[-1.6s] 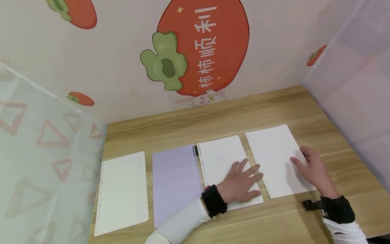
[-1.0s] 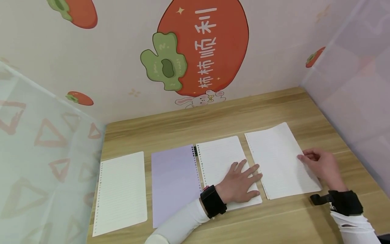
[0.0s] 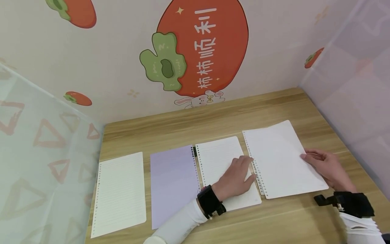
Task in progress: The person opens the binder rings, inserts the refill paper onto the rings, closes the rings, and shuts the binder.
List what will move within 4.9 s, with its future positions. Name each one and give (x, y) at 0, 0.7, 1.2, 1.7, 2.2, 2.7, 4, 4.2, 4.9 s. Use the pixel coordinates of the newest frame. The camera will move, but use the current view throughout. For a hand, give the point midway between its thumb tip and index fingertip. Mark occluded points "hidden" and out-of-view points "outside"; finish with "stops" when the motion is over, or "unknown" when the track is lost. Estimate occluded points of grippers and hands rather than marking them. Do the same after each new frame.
white punched refill sheet: (283, 159) (260, 161) (243, 166) (234, 170) (227, 171) (225, 171) (223, 171) (222, 172) (218, 172)
left hand: (252, 169) (230, 159) (214, 165) (200, 164) (196, 164) (199, 164) (202, 178) (206, 188) (209, 206)
right hand: (300, 155) (279, 157) (263, 160) (253, 163) (247, 164) (244, 166) (244, 166) (244, 167) (249, 166)

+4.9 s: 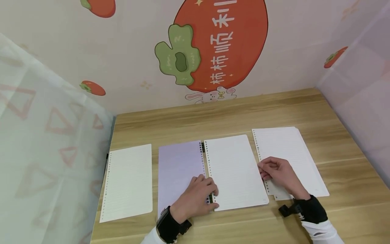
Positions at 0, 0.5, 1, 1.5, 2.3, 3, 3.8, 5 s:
white punched refill sheet: (289, 162) (289, 162) (289, 162) (289, 162) (288, 161) (289, 157) (255, 162) (237, 168)
left hand: (215, 203) (215, 205) (239, 188) (263, 183) unknown
right hand: (258, 166) (270, 162) (295, 155) (307, 156) (310, 161) (309, 166) (275, 170) (253, 165)

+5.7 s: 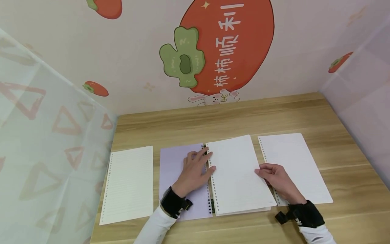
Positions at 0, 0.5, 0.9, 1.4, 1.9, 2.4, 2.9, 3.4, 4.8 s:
left hand: (210, 161) (211, 161) (211, 161) (215, 182) (214, 207) (215, 210) (221, 205) (249, 186) (267, 192)
right hand: (254, 171) (254, 171) (253, 172) (254, 172) (254, 172) (271, 169) (292, 165) (313, 164) (318, 161)

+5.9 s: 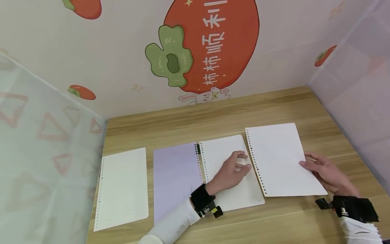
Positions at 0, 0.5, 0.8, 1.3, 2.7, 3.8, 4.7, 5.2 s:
white punched refill sheet: (283, 161) (257, 168) (249, 168) (237, 168) (232, 171) stops
left hand: (245, 160) (227, 158) (219, 159) (204, 162) (202, 164) (202, 162) (211, 204) (211, 208)
right hand: (298, 161) (272, 164) (263, 161) (251, 162) (246, 163) (246, 163) (246, 163) (253, 161)

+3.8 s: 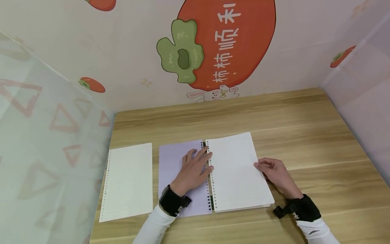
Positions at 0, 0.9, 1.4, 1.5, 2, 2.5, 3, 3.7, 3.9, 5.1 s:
left hand: (209, 161) (216, 204) (216, 207) (216, 207) (193, 188) (136, 174) (109, 178) (103, 176) stops
right hand: (253, 165) (253, 164) (261, 162) (261, 161) (222, 160) (172, 174) (144, 201) (149, 210) (149, 210) (148, 202)

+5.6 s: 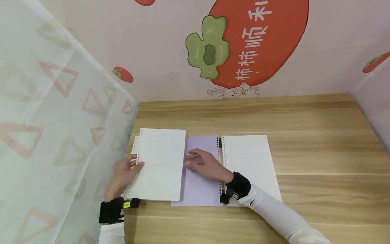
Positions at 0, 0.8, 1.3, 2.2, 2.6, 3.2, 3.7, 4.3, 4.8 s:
white punched refill sheet: (158, 164) (201, 164) (227, 168) (252, 169) stops
left hand: (139, 159) (175, 161) (199, 164) (221, 160) (226, 158) (225, 158) (229, 192) (230, 202) (201, 170)
right hand: (185, 159) (219, 155) (246, 156) (269, 160) (269, 159) (270, 159) (269, 161) (272, 159) (228, 152)

